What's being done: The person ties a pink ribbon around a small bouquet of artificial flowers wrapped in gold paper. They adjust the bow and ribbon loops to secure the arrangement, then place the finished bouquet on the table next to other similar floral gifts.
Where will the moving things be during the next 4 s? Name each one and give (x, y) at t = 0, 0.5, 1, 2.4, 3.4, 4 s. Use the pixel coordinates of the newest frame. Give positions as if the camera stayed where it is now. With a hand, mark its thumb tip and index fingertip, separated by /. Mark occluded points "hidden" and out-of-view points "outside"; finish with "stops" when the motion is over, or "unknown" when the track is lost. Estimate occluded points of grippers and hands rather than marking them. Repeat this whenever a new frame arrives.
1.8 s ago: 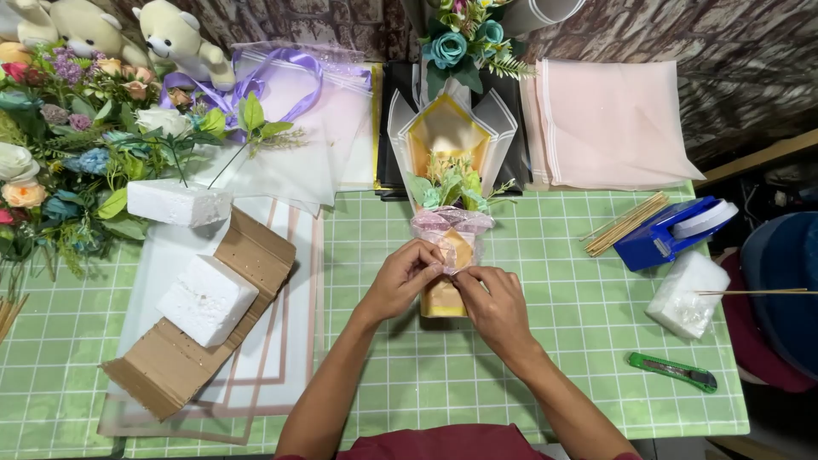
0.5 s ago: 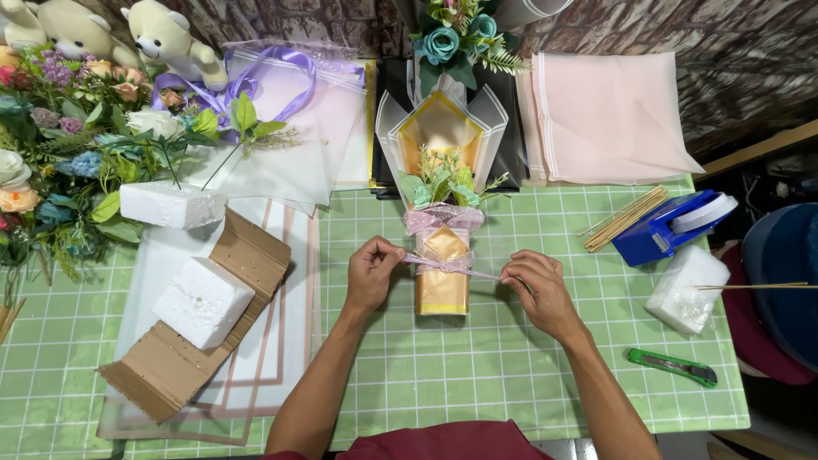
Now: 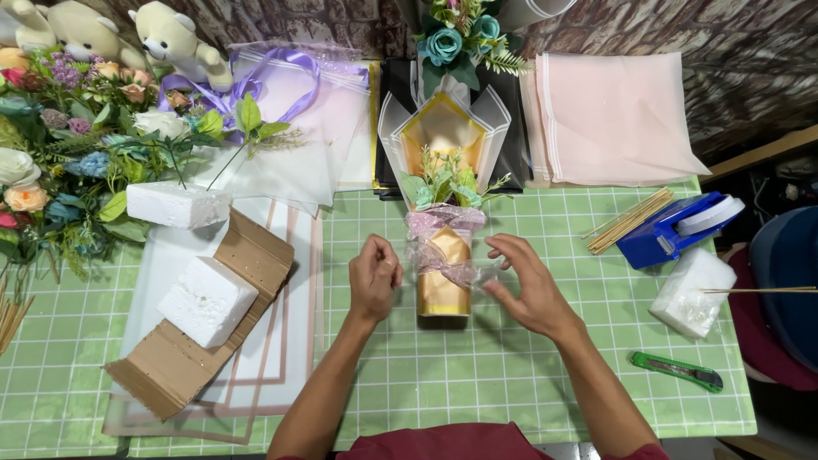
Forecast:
sheer pink ribbon: (444, 267) (437, 273) (423, 266) (453, 268) (426, 278) (436, 271)
left hand: (394, 253)/(394, 265) (450, 287)/(420, 287) (419, 293)/(414, 280) (446, 273)/(438, 270) (429, 305)/(413, 262) (437, 287)/(431, 263)
right hand: (486, 280)/(487, 242) (440, 338)/(435, 321) (431, 259)/(430, 238) (476, 260)/(473, 256) (449, 267)/(433, 266) (457, 273)/(451, 266)

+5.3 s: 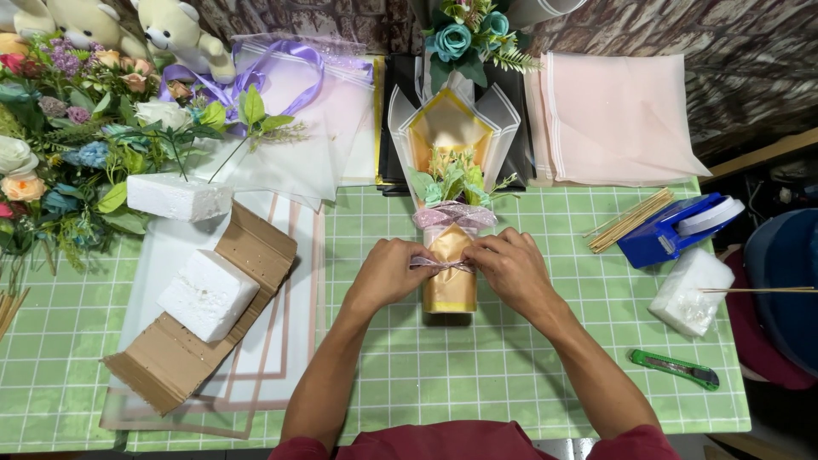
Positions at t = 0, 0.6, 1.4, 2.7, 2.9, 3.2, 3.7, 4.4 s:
sheer pink ribbon: (447, 266) (446, 263) (454, 256) (444, 259) (452, 260) (467, 253) stops
left hand: (437, 271)/(437, 265) (441, 279)/(435, 258) (442, 279)/(439, 258) (427, 257)/(436, 252) (440, 285)/(445, 255) (459, 265)/(453, 253) (445, 264)/(445, 251) (453, 260)/(457, 249)
right hand: (472, 257)/(470, 261) (473, 256)/(466, 239) (476, 251)/(471, 223) (467, 271)/(466, 268) (483, 270)/(478, 247) (492, 259)/(492, 239) (490, 269)/(492, 265) (484, 265)/(479, 254)

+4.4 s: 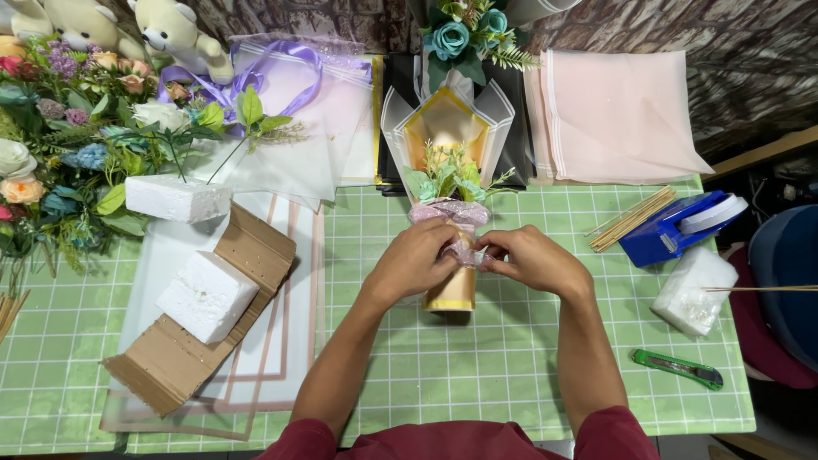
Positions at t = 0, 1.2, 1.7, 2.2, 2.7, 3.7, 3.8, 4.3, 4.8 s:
sheer pink ribbon: (467, 254) (453, 253) (453, 255) (457, 255) (454, 259) (452, 261) (451, 262) (448, 266) (431, 263)
left hand: (453, 260)/(457, 249) (444, 261)/(446, 250) (444, 266)/(444, 258) (447, 265)/(443, 256) (449, 262)/(445, 253) (448, 256)/(445, 250) (448, 255)/(445, 250) (446, 253)/(449, 244) (424, 281)/(425, 243)
right hand: (484, 265)/(479, 254) (459, 246)/(457, 240) (460, 258)/(460, 248) (471, 272)/(464, 268) (462, 301)/(460, 304) (460, 278)/(472, 289) (453, 282)/(467, 290) (476, 276)/(462, 272) (449, 298)/(447, 297)

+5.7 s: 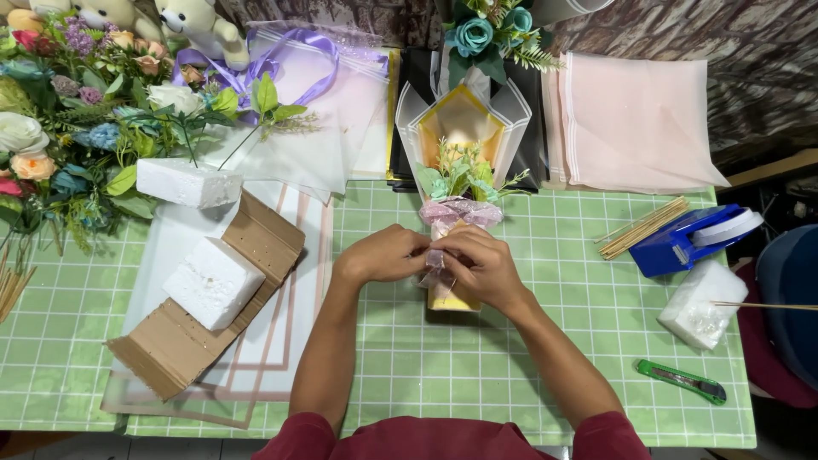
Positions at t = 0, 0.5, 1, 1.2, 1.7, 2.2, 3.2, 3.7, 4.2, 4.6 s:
left hand: (438, 259)/(424, 268) (441, 266)/(439, 254) (441, 261)/(442, 255) (439, 263)/(438, 258) (438, 258)/(433, 255) stops
right hand: (439, 251)/(430, 245) (448, 242)/(443, 240) (455, 246)/(454, 246) (455, 247)/(454, 245) (451, 248)/(451, 236) (458, 253)/(453, 252) (458, 251)/(444, 244) (461, 254)/(448, 246) (460, 261)/(452, 249) (462, 264)/(456, 261)

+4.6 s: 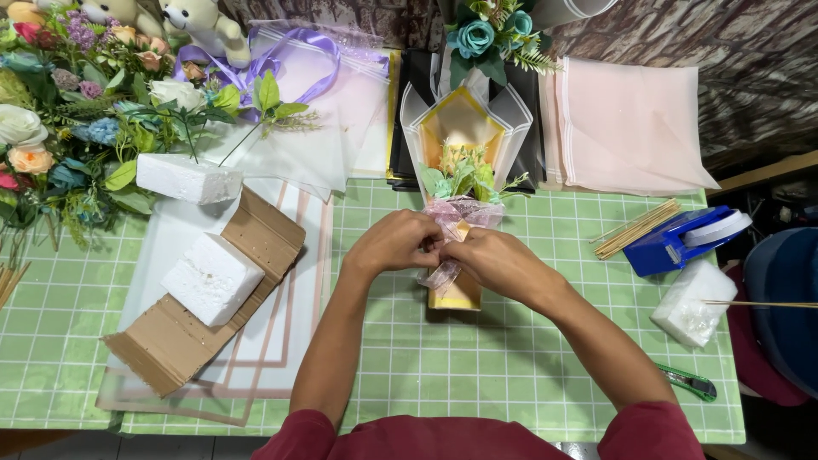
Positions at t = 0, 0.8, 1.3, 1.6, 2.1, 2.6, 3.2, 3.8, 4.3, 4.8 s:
sheer pink ribbon: (442, 266) (446, 259) (451, 262) (449, 261) (450, 253) (448, 247) (458, 259) (455, 263) (455, 263) (443, 262)
left hand: (439, 261)/(432, 251) (430, 248)/(440, 252) (441, 251)/(444, 248) (437, 278)/(450, 258) (448, 248)/(447, 245) (446, 245)/(452, 242) (444, 250)/(446, 246) (453, 280)/(430, 266) (446, 296)/(439, 257) (432, 278)/(431, 256)
right hand: (461, 262)/(454, 258) (459, 283)/(454, 277) (461, 270)/(457, 264) (459, 268)/(454, 255) (453, 263)/(458, 244) (454, 268)/(433, 244) (490, 301)/(489, 281) (470, 272)/(473, 261) (471, 281)/(469, 275) (446, 244)/(460, 236)

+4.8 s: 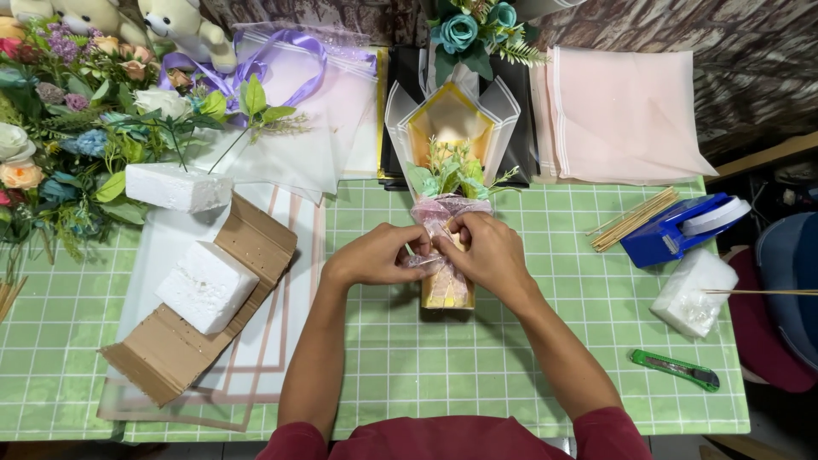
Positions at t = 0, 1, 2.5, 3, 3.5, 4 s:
small flower bouquet wrapped in gold paper: (451, 185) (451, 185) (451, 185) (451, 185) (453, 188) (397, 187)
sheer pink ribbon: (437, 261) (453, 257) (454, 259) (453, 258) (451, 261) (414, 259)
left hand: (426, 278)/(425, 255) (418, 237)/(417, 217) (411, 245)/(417, 218) (402, 238)/(401, 240) (442, 237)/(426, 238) (397, 245)/(374, 245)
right hand: (440, 243)/(454, 234) (493, 262)/(498, 255) (485, 265)/(490, 258) (489, 264)/(495, 253) (484, 252)/(483, 229) (429, 253)/(434, 213)

